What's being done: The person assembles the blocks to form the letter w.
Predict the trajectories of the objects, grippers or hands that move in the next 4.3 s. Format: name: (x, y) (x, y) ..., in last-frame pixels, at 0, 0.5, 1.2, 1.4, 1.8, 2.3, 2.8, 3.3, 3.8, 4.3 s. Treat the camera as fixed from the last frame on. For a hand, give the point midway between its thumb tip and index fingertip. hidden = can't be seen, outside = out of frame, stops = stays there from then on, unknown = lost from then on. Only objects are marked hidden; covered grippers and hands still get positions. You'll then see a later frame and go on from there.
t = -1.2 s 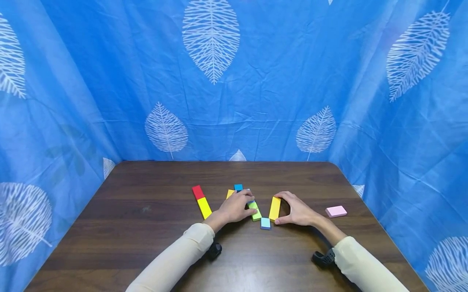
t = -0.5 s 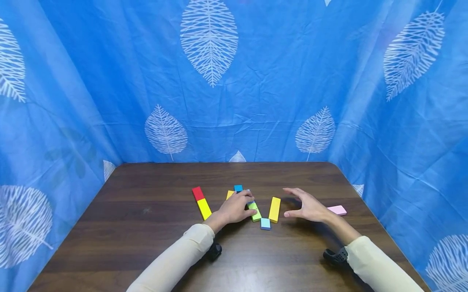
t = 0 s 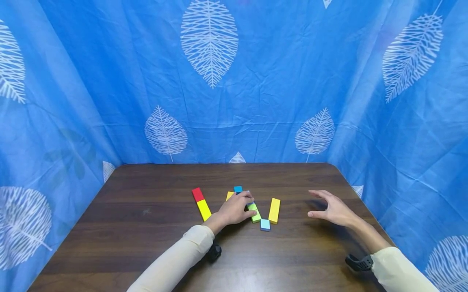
pink rectangular block: (335, 213) (335, 213) (335, 213) (335, 212) (329, 210) (313, 205) (300, 198) (287, 195) (279, 193) hidden
right hand: (311, 203) (325, 207) (334, 213) (333, 214) (329, 211) (315, 205) (301, 198) (288, 195) (280, 194) unknown

